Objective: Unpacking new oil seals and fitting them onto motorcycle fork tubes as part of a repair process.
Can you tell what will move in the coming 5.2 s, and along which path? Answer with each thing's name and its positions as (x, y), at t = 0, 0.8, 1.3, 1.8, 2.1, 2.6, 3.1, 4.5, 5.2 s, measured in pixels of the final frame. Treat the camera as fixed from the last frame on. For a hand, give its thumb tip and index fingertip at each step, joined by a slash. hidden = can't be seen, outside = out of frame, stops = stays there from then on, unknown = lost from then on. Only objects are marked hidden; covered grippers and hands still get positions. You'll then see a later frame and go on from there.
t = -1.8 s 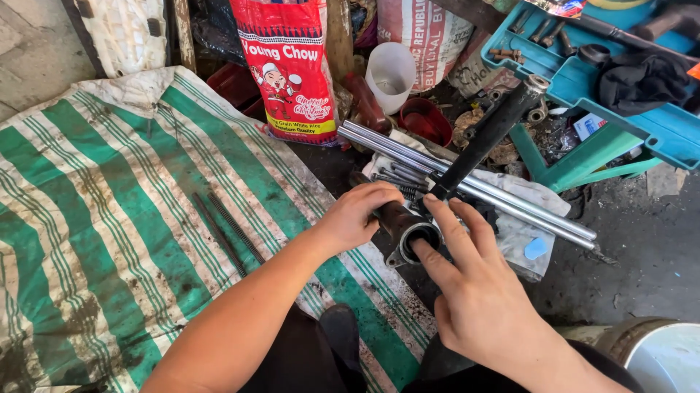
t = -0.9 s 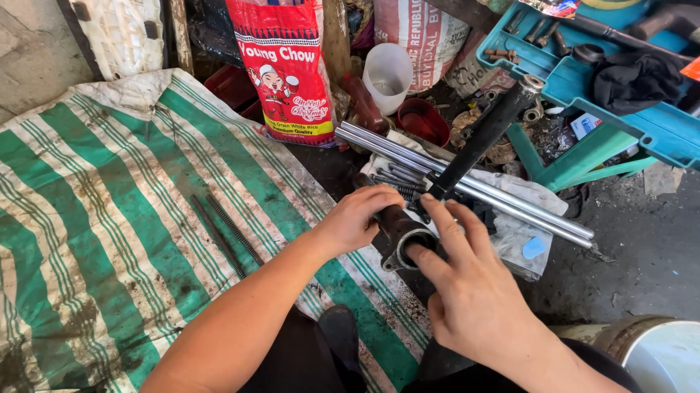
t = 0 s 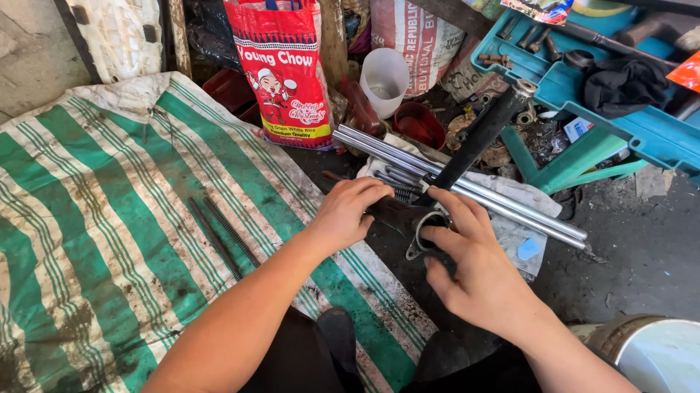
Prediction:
black fork outer tube: (396, 215) (393, 212) (389, 209) (390, 208) (389, 209) (367, 196) (362, 196) (353, 182) (366, 191)
black rubber seal ring: hidden hidden hidden hidden hidden (485, 211) (482, 325) (465, 262) (436, 267)
left hand: (370, 216)/(393, 193) (370, 217)/(392, 192) (367, 215)/(387, 190) (370, 214)/(390, 190) (368, 215)/(389, 191) (353, 199)/(373, 176) (335, 184)/(363, 170) (330, 190)/(344, 158) (338, 198)/(362, 170)
right hand: (432, 260)/(421, 243) (442, 273)/(416, 223) (430, 265)/(415, 217) (419, 272)/(413, 215) (420, 268)/(418, 221) (487, 231)/(487, 225) (482, 353)/(424, 270) (461, 275)/(445, 218) (428, 288)/(418, 221)

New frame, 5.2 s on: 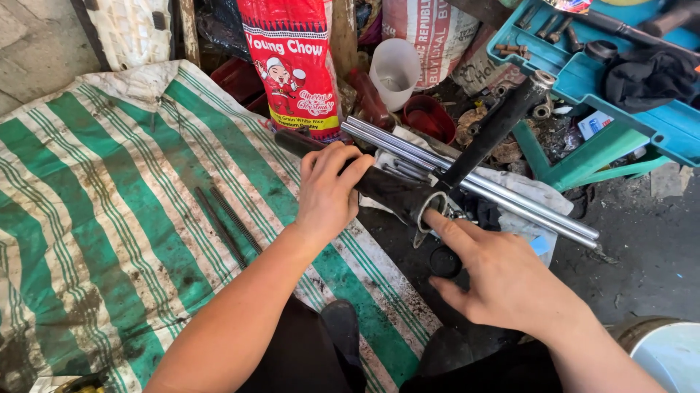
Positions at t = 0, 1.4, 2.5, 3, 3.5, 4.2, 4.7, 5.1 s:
black fork outer tube: (374, 183) (397, 212) (394, 211) stops
left hand: (346, 189)/(371, 162) (374, 214)/(401, 196) stops
right hand: (435, 283)/(427, 215) (421, 262)/(429, 227) (421, 272)/(418, 227) (455, 245)/(447, 230) (399, 291)/(406, 236) (395, 283)/(413, 225) (392, 290)/(409, 227) (387, 292)/(409, 225)

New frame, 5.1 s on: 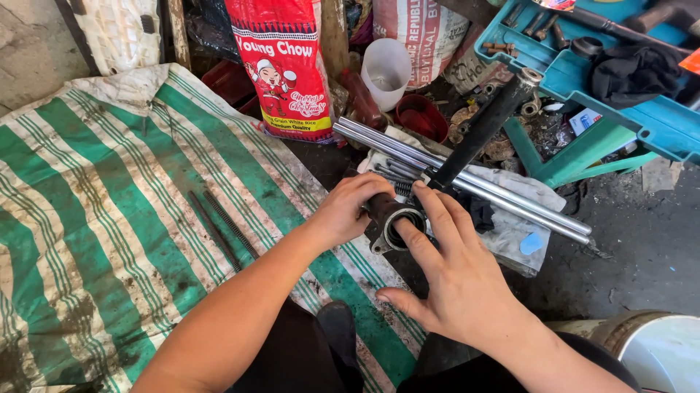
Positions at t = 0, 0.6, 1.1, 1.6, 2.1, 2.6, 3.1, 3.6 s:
black fork outer tube: (384, 209) (382, 209) (384, 210) (386, 208) (364, 187) (340, 173) (347, 173) (364, 180)
black rubber seal ring: hidden hidden hidden hidden hidden (515, 227) (497, 231) (497, 231)
left hand: (367, 211)/(394, 194) (366, 212)/(393, 195) (370, 213)/(396, 196) (368, 213)/(395, 194) (348, 201)/(371, 173) (347, 193)/(341, 162) (359, 195)/(347, 170) (380, 203)/(369, 170)
right hand: (378, 292)/(398, 224) (377, 295)/(394, 230) (379, 291)/(401, 225) (377, 296)/(403, 223) (486, 216)/(479, 222) (507, 238)/(515, 219) (528, 209)/(531, 222) (533, 336)/(576, 302)

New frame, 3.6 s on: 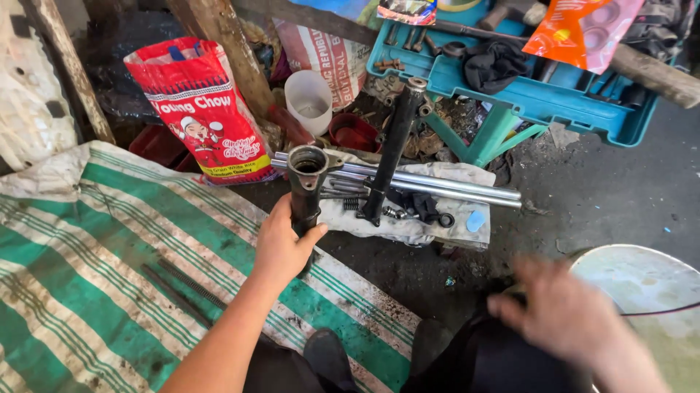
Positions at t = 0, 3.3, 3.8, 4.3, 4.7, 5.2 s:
black fork outer tube: (304, 207) (456, 139) stops
black rubber seal ring: (453, 49) (453, 49) (450, 52) (463, 66) (388, 188) (395, 195)
left hand: (324, 225)/(306, 197) (441, 49)/(458, 40) (448, 62)/(444, 48) (440, 68)/(443, 68) (378, 201)/(376, 186) (391, 212)/(397, 198)

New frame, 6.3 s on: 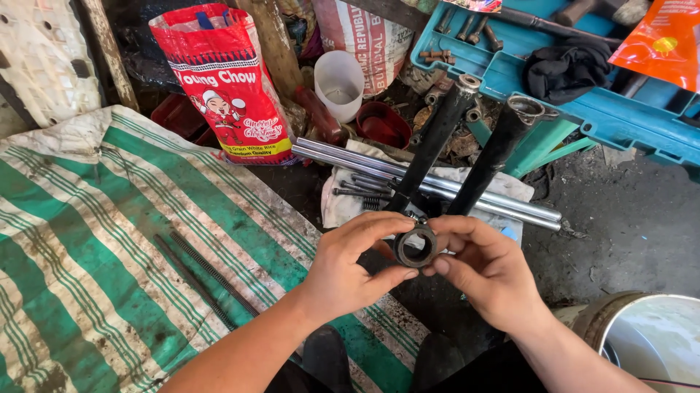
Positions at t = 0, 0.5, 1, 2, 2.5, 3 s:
black rubber seal ring: (416, 246) (418, 250) (426, 250) (433, 227) hidden hidden
clear printed plastic seal packet: (476, 4) (476, 4) (476, 4) (476, 4) outside outside
left hand: (411, 269)/(409, 224) (411, 269)/(413, 233) (427, 277)/(443, 237) (436, 197)/(422, 157) outside outside
right hand: (437, 263)/(429, 229) (446, 256)/(435, 243) (439, 252)/(439, 241) (447, 227)/(425, 202) (423, 293)/(393, 271) unknown

